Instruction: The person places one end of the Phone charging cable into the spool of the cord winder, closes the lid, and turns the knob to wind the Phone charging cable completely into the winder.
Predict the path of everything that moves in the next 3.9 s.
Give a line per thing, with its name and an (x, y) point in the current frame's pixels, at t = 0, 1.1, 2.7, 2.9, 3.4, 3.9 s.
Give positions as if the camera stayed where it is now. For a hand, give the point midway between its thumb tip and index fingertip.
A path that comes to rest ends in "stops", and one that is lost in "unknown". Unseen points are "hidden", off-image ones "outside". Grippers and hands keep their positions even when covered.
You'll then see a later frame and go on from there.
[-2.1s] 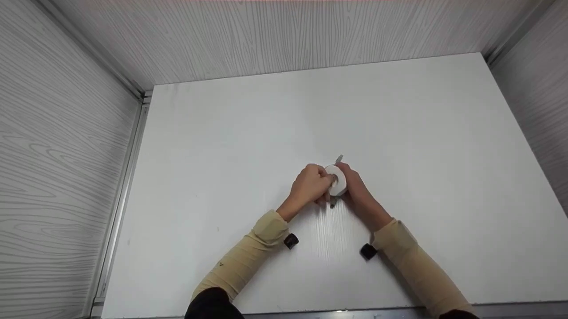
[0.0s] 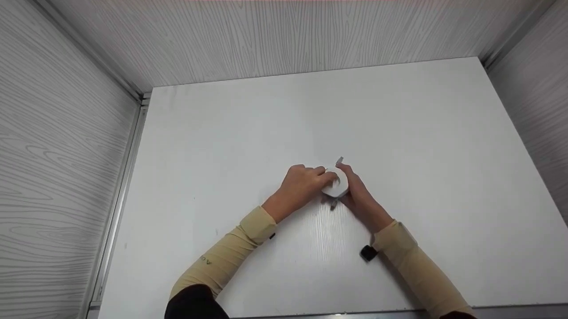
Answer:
white cord winder: (335, 183) (335, 183) (323, 168) (311, 156) (309, 148) (306, 146)
grey phone charging cable: (336, 183) (334, 185) (324, 167) (313, 155) (311, 148) (309, 149)
left hand: (327, 174) (327, 179) (323, 158) (310, 151) (310, 144) (286, 148)

